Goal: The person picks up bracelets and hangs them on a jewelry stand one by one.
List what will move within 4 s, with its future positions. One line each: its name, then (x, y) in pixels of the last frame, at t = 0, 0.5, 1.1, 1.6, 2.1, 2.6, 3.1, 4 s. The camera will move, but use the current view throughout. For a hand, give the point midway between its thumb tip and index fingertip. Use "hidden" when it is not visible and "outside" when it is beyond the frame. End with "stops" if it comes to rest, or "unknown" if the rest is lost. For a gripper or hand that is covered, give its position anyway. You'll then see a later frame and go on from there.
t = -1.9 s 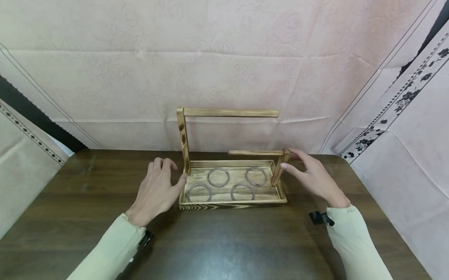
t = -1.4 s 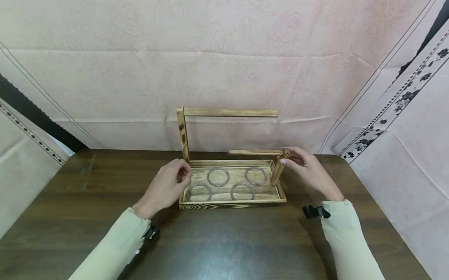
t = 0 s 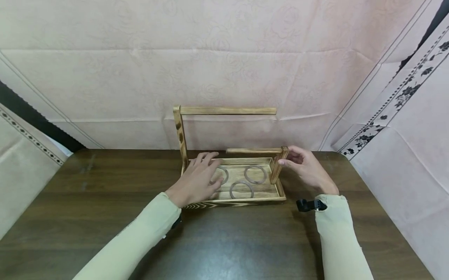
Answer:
left hand: (222, 169) (229, 168) (239, 169) (247, 168) (255, 169) (263, 170) (264, 171) (263, 175)

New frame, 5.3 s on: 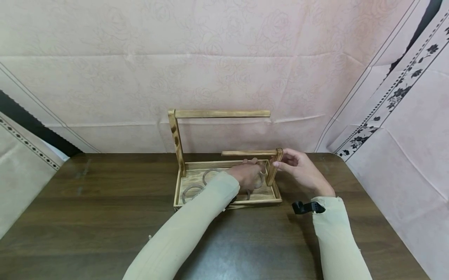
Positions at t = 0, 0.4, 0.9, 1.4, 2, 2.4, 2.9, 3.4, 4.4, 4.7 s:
translucent pale lilac bangle: (253, 179) (256, 180) (257, 181) (256, 181) (252, 182) (251, 183) (251, 184) (248, 184) (235, 180) (231, 180)
left hand: (257, 182) (260, 181) (262, 180) (260, 181) (255, 183) (254, 184) (253, 185) (251, 185) (238, 181) (234, 180)

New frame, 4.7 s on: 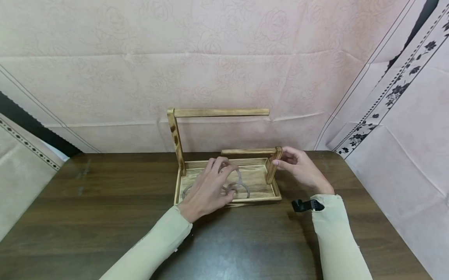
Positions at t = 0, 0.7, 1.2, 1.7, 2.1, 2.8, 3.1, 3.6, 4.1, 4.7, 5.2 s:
translucent pale lilac bangle: (231, 178) (223, 177) (220, 173) (217, 168) (219, 164) (224, 160) (226, 160) (232, 159) (236, 159) (241, 159) (245, 159)
left hand: (234, 179) (226, 177) (222, 174) (220, 168) (221, 164) (226, 160) (229, 160) (234, 160) (239, 160) (243, 159) (246, 160)

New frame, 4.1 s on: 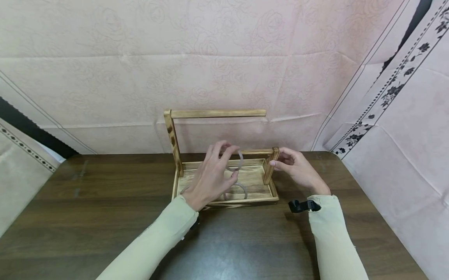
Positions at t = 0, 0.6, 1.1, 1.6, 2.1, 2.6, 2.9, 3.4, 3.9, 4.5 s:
translucent pale lilac bangle: (234, 160) (238, 159) (242, 159) (246, 159) (250, 159) (253, 159) (256, 159) (257, 159) (259, 159) (256, 157)
left hand: (236, 161) (240, 160) (244, 161) (248, 161) (252, 160) (255, 160) (257, 160) stops

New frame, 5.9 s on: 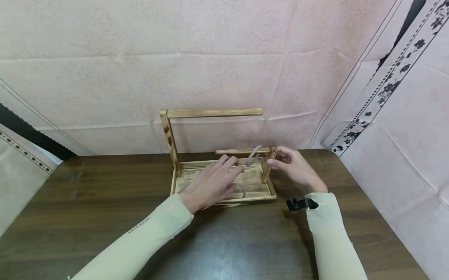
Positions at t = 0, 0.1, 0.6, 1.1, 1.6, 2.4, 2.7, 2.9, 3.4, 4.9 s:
translucent grayish mauve bangle: (234, 192) (234, 192) (234, 192) (234, 192) (234, 192) (234, 192) (234, 192) (234, 192) (233, 189) (231, 182)
left hand: (238, 178) (238, 179) (234, 181) (233, 184) (235, 189) (242, 197) (239, 196) (238, 196) (235, 193) (234, 183)

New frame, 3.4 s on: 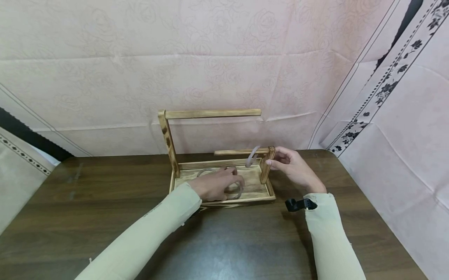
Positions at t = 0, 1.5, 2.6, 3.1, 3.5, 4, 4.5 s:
translucent grayish mauve bangle: (232, 190) (230, 183) (223, 180) (218, 178) (215, 175) (211, 169) (209, 162)
left hand: (234, 194) (233, 184) (226, 180) (221, 179) (218, 176) (212, 170) (212, 165)

